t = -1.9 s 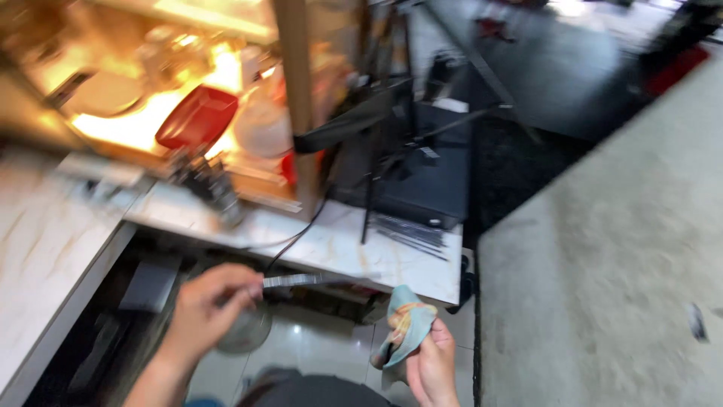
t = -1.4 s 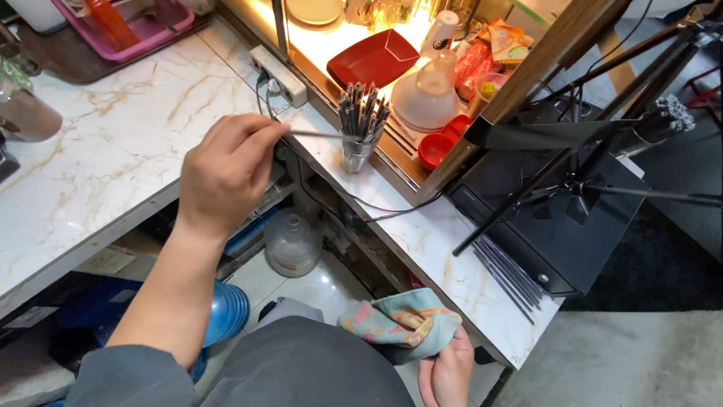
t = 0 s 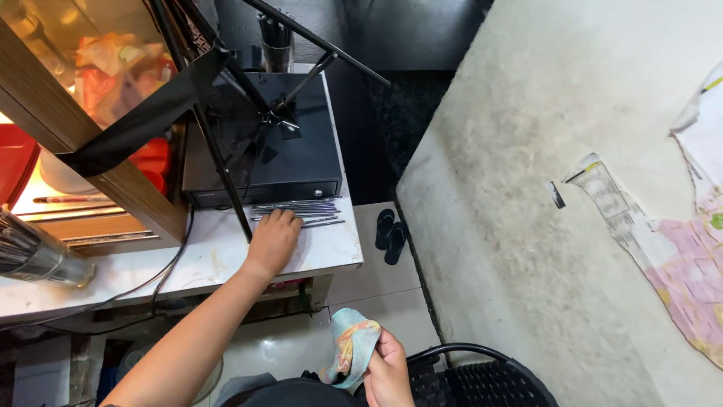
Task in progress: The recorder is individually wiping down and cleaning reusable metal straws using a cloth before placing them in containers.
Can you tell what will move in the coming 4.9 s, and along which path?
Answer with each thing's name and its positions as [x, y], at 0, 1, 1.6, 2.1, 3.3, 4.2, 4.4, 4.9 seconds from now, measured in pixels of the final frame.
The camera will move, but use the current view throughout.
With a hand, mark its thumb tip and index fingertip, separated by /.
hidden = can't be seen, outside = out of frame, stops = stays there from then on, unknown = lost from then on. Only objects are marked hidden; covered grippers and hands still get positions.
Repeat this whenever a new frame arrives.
light blue patterned cloth: [351, 348] [259, 384] outside outside [275, 380] [301, 299] [274, 302] [244, 333]
metal straw: [311, 224] [292, 360] outside [221, 405] [328, 352] [195, 325] [16, 364] [6, 268]
left hand: [291, 234]/[295, 225] [236, 394]/[244, 385] unknown
right hand: [358, 341]/[354, 332] [255, 389]/[255, 381] outside outside [271, 383]/[273, 371] [305, 278]/[298, 271] [274, 275]/[264, 272] [267, 289]/[256, 284]

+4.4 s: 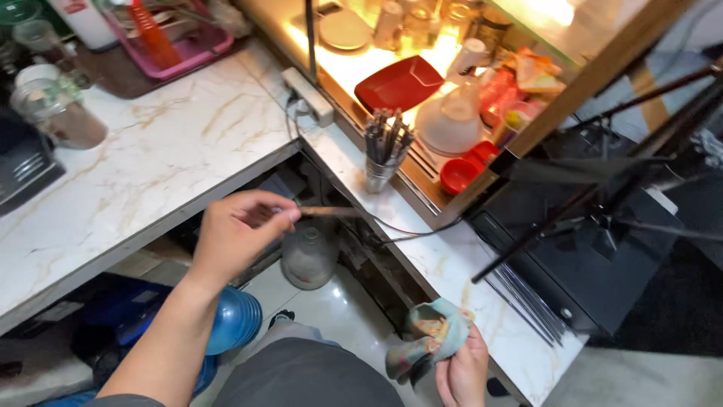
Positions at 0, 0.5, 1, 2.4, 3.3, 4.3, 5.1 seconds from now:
light blue patterned cloth: [429, 336] [394, 328] outside [353, 322] [334, 323] [317, 325] [376, 374]
metal straw: [328, 211] [372, 158] hidden hidden hidden hidden hidden
metal straw: hidden hidden hidden [383, 339] [327, 273] [320, 301] [372, 316]
left hand: [291, 216]/[293, 210] [367, 157]/[363, 155] [460, 269]/[462, 253] [332, 318]/[336, 320] [278, 250]/[277, 252] [322, 312]/[324, 312] [381, 333]/[394, 331]
right hand: [452, 323]/[446, 309] [440, 327]/[435, 311] [466, 406]/[466, 390] [350, 327]/[353, 320] [357, 331]/[365, 320] [313, 332]/[319, 327] [386, 371]/[391, 356]

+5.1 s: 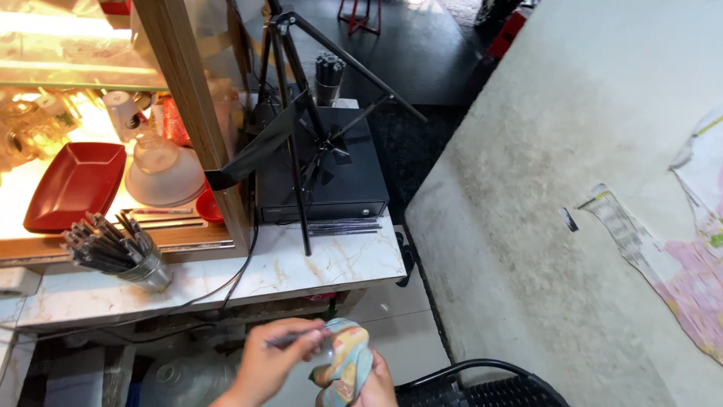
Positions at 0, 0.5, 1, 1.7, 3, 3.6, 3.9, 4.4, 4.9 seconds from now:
light blue patterned cloth: [345, 360] [333, 333] [313, 321] [377, 325] [365, 358] [268, 395] [271, 390] [261, 395] [266, 399]
metal straw: [296, 337] [291, 331] [77, 281] hidden hidden hidden hidden hidden hidden
metal straw: hidden hidden hidden hidden [380, 338] [267, 383] [252, 398] [284, 351] [257, 370]
left hand: [313, 337]/[319, 324] [281, 341]/[283, 330] [93, 281]/[82, 283] [245, 245]/[228, 235] [345, 358]/[344, 364] [237, 405]/[239, 405] outside [247, 403]/[257, 395] [258, 378]/[259, 379]
right hand: [347, 349]/[340, 337] [352, 303]/[341, 300] [316, 296]/[306, 292] [388, 305]/[379, 302] [365, 350]/[358, 345] [280, 372]/[274, 370] [299, 354]/[293, 347] [265, 387]/[258, 380] [273, 404]/[280, 399]

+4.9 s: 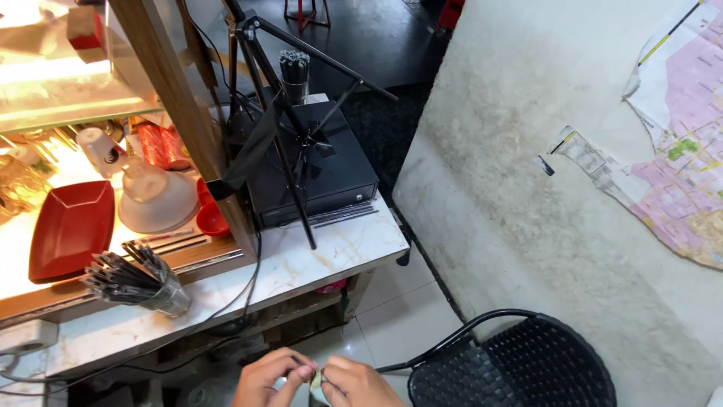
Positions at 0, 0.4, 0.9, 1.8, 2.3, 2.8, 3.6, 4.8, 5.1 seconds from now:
light blue patterned cloth: [317, 387] [331, 378] [320, 378] [337, 368] [349, 360] [400, 352] [427, 326] [338, 358] [318, 366]
metal straw: [303, 363] [292, 364] [225, 353] [73, 321] [159, 260] hidden hidden hidden hidden
metal straw: hidden hidden hidden hidden hidden hidden [363, 223] [331, 358] [307, 372]
left hand: [305, 370]/[307, 371] [270, 360]/[278, 361] [224, 366]/[227, 353] [69, 335]/[60, 327] [175, 274]/[150, 281] [335, 255]/[331, 247] [342, 232]/[342, 225] [310, 390]/[311, 389] outside/[285, 406]
right hand: [325, 389]/[330, 384] [334, 382]/[339, 380] [325, 360]/[314, 358] [358, 335]/[344, 333] [379, 329]/[366, 329] [419, 327]/[408, 327] [433, 307]/[426, 311] [341, 341]/[339, 343] [334, 328]/[328, 331]

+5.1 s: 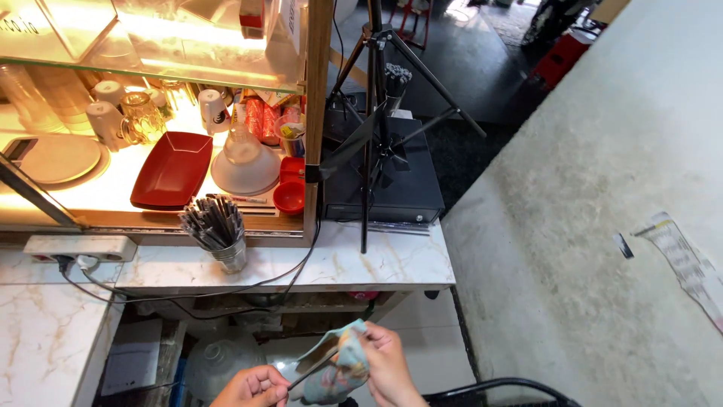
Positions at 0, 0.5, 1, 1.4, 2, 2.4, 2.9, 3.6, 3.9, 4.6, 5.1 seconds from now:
light blue patterned cloth: [331, 364] [319, 391] [313, 405] outside outside [321, 397] [340, 402] outside [375, 406] [472, 382] [461, 364]
metal straw: [316, 365] [331, 358] [286, 387] [237, 356] [309, 393] [200, 351] [217, 236] hidden hidden hidden hidden
left hand: [282, 392]/[284, 390] [299, 391]/[308, 391] [286, 396]/[288, 396] [240, 356]/[246, 354] outside/[290, 398] [182, 365]/[183, 356] [231, 244]/[215, 244] [246, 238]/[221, 237] [286, 258]/[272, 244] [396, 243]/[397, 235] [397, 246]/[399, 244]
right hand: [356, 333]/[350, 334] [314, 383]/[310, 376] outside outside [332, 385]/[321, 384] [368, 363]/[354, 360] [365, 376]/[352, 371] [385, 386]/[375, 382] [402, 377]/[391, 373] [507, 384]/[511, 373] [468, 359]/[472, 348]

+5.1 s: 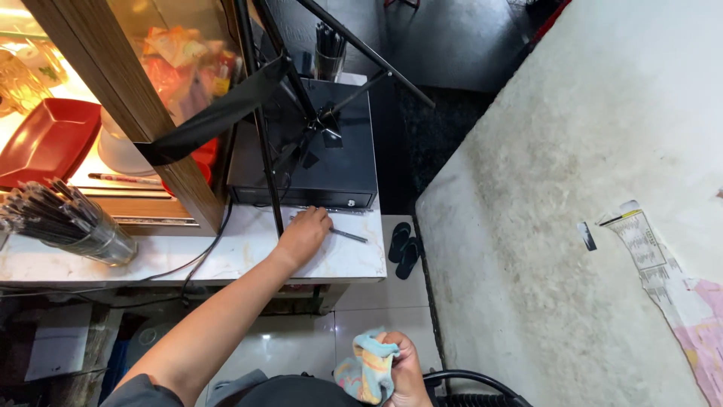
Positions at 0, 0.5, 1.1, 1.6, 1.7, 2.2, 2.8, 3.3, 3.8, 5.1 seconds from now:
light blue patterned cloth: [367, 367] [323, 363] [213, 384] [184, 391] [180, 392] [136, 382] outside outside [185, 390] outside
metal straw: [342, 234] [327, 320] [252, 361] [225, 373] [224, 343] [230, 357] [176, 378] [123, 399] outside hidden
metal straw: hidden [306, 306] [199, 356] [166, 365] [162, 339] [183, 355] [161, 382] [53, 377] outside [224, 385]
left hand: [323, 230]/[327, 227] [296, 326]/[297, 320] [208, 384]/[195, 381] [167, 390]/[188, 384] [164, 379]/[185, 372] [180, 391]/[192, 386] [155, 405]/[168, 388] [62, 386]/[79, 373] outside [180, 397]/outside
right hand: [375, 363]/[384, 349] [335, 341]/[328, 327] [234, 375]/[235, 367] [220, 378]/[226, 372] [218, 379]/[226, 373] outside/[99, 398] outside outside [217, 400]/[217, 394] outside/[220, 382]

